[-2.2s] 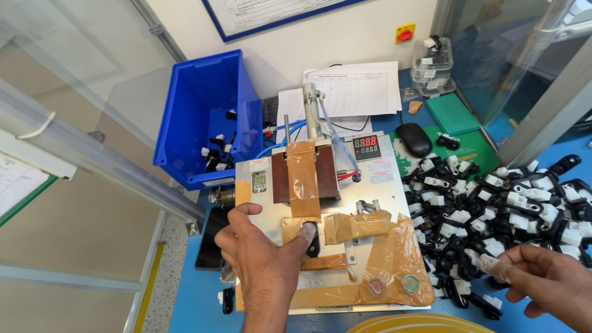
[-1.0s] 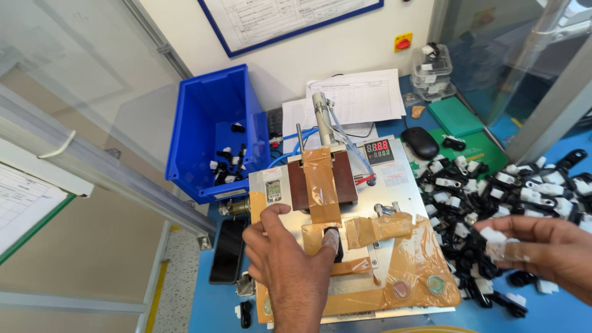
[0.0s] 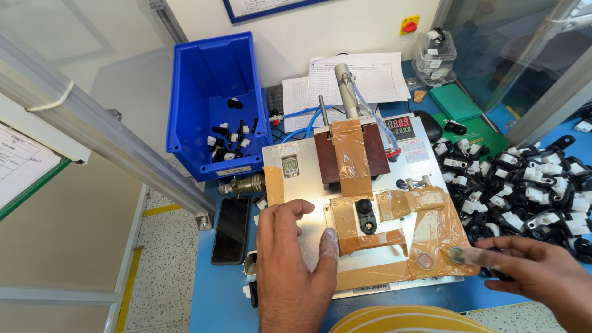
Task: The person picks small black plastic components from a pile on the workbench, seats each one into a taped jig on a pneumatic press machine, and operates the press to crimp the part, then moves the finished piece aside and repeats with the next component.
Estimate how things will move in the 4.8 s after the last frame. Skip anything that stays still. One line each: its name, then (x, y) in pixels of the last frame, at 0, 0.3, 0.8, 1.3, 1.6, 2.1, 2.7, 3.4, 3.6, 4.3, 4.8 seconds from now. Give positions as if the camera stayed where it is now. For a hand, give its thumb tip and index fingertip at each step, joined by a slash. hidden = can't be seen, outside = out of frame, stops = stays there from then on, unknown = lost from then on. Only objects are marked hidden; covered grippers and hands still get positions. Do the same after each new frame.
black plastic component with white connector: (366, 216) (366, 216) (363, 213) (348, 188) (266, 243) (232, 130) hidden hidden hidden hidden hidden
black plastic component with white connector: (500, 269) (511, 244) (450, 272) (397, 239) (360, 221) (355, 222) (360, 221) stops
left hand: (328, 237)/(307, 206) (333, 232)/(320, 216) (361, 221)/(350, 209) (337, 192)/(328, 179) (257, 237)/(245, 224) (222, 124)/(206, 117) (299, 285)/(271, 273) (297, 288)/(269, 284) (295, 287)/(271, 281) (275, 248)/(250, 237) (285, 253)/(257, 242)
right hand: (477, 254)/(490, 255) (474, 259)/(504, 241) (457, 273)/(461, 257) (401, 237)/(415, 226) (357, 214)/(370, 206) (346, 218)/(363, 210) (437, 319)/(432, 266) (354, 216)/(369, 210) (351, 213)/(365, 207) (348, 218)/(362, 212) (471, 260)/(490, 255)

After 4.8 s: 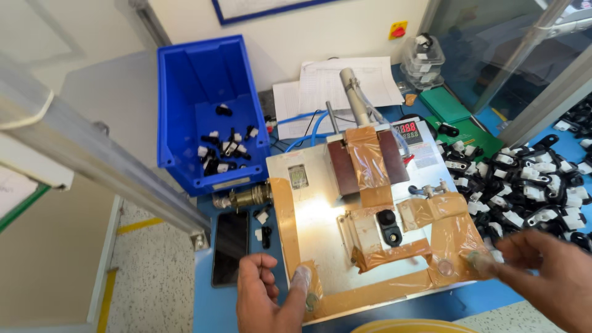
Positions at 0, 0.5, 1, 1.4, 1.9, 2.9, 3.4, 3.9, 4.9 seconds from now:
black plastic component with white connector: hidden hidden hidden hidden hidden (479, 199) (495, 253) (491, 261) (471, 299)
left hand: (307, 268)/(274, 258) (324, 261)/(291, 245) (341, 257)/(307, 244) (349, 257)/(312, 242) (387, 220)/(342, 207) (391, 220)/(356, 203) (391, 219)/(359, 204) (385, 262)/(359, 241) (394, 231)/(380, 219)
right hand: (486, 256)/(501, 250) (481, 266)/(492, 272) (475, 268)/(487, 263) (471, 264)/(489, 262) (505, 246)/(502, 250) (474, 208)/(481, 192) (509, 252)/(490, 237) (474, 262)/(486, 258) (487, 300)/(476, 282)

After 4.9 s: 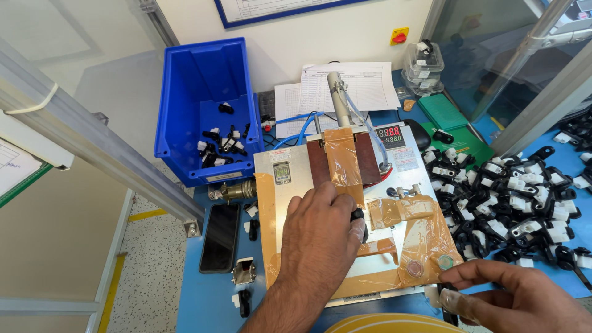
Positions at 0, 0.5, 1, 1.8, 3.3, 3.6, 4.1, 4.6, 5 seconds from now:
black plastic component with white connector: (360, 223) (298, 217) (232, 161) hidden hidden hidden hidden hidden hidden
black plastic component with white connector: (444, 301) (362, 227) (356, 226) (365, 228) stops
black plastic component with white connector: hidden hidden hidden hidden hidden hidden hidden (500, 196) (490, 261)
left hand: (360, 226)/(349, 214) (284, 220)/(274, 208) (225, 156)/(214, 157) (294, 229)/(266, 200) (373, 211)/(326, 177) (372, 212)/(327, 172) (370, 216)/(326, 187) (368, 218)/(332, 190) (368, 220)/(338, 198)
right hand: (456, 301)/(450, 284) (367, 228)/(377, 218) (350, 222)/(365, 208) (463, 273)/(477, 263) (501, 258)/(516, 253) (490, 254)/(506, 252) (482, 209)/(501, 195) (491, 201)/(502, 192) (510, 264)/(493, 247)

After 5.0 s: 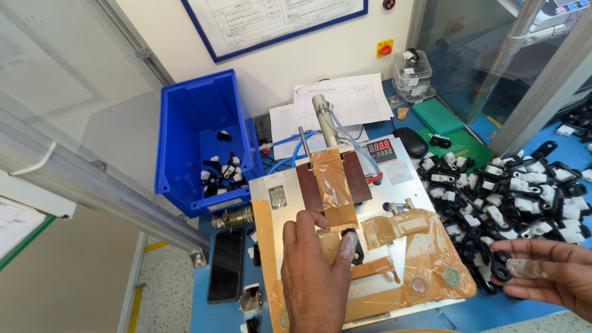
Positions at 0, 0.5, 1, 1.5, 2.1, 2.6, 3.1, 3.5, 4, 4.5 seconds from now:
black plastic component with white connector: (353, 247) (353, 247) (353, 247) (355, 243) (259, 275) (243, 196) hidden hidden hidden hidden
black plastic component with white connector: (500, 265) (491, 283) (492, 278) (456, 313) (357, 242) (358, 246) (370, 243) (370, 243) (367, 241) (359, 244)
left hand: (353, 239)/(320, 220) (326, 274)/(308, 257) (339, 257)/(324, 233) (354, 248)/(342, 242) (249, 271)/(237, 258) (229, 191)/(222, 191) (261, 281)/(243, 267) (296, 326)/(270, 322) (290, 314)/(268, 308) (253, 283)/(236, 283)
right hand: (519, 267)/(501, 250) (459, 273)/(480, 270) (474, 260)/(479, 252) (469, 314)/(465, 292) (345, 240)/(356, 227) (340, 235)/(348, 224) (436, 325)/(437, 277) (428, 300)/(450, 268) (382, 244)/(393, 241) (379, 251)/(388, 252)

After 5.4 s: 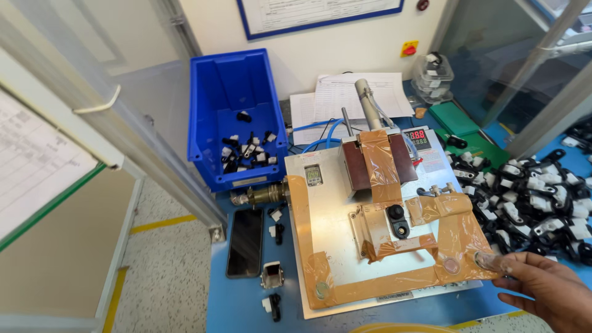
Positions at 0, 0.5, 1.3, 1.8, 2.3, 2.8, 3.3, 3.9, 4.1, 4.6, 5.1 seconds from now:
black plastic component with white connector: hidden hidden hidden hidden hidden (474, 189) (507, 241) (496, 261) (503, 257) (502, 275) (470, 257)
right hand: (505, 260)/(500, 265) (480, 257)/(489, 264) (470, 260)/(486, 267) (506, 259)/(505, 263) (494, 227)/(500, 220) (477, 199)/(472, 186) (532, 237)/(506, 226) (483, 264)/(487, 259) (480, 262)/(494, 255) (506, 269)/(502, 258) (477, 252)/(479, 244)

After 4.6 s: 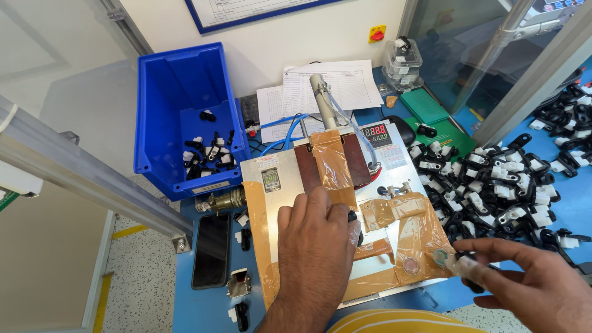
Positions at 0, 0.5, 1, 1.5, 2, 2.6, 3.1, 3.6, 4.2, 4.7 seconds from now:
black plastic component with white connector: (355, 226) (359, 230) (239, 237) hidden hidden hidden hidden hidden hidden hidden
black plastic component with white connector: (464, 270) (429, 257) (352, 228) stops
left hand: (355, 229)/(342, 218) (343, 226)/(343, 209) (237, 227)/(224, 221) (188, 118)/(155, 95) (288, 264)/(280, 239) (344, 228)/(318, 208) (360, 225)/(329, 208) (359, 218)/(320, 215) (355, 219)/(321, 210) (353, 220)/(323, 207)
right hand: (467, 265)/(464, 253) (433, 254)/(438, 243) (345, 226)/(354, 214) (409, 241)/(423, 230) (467, 258)/(472, 265) (450, 258)/(463, 259) (439, 260)/(459, 260) (469, 242)/(474, 244) (468, 228)/(447, 211) (460, 215)/(454, 207)

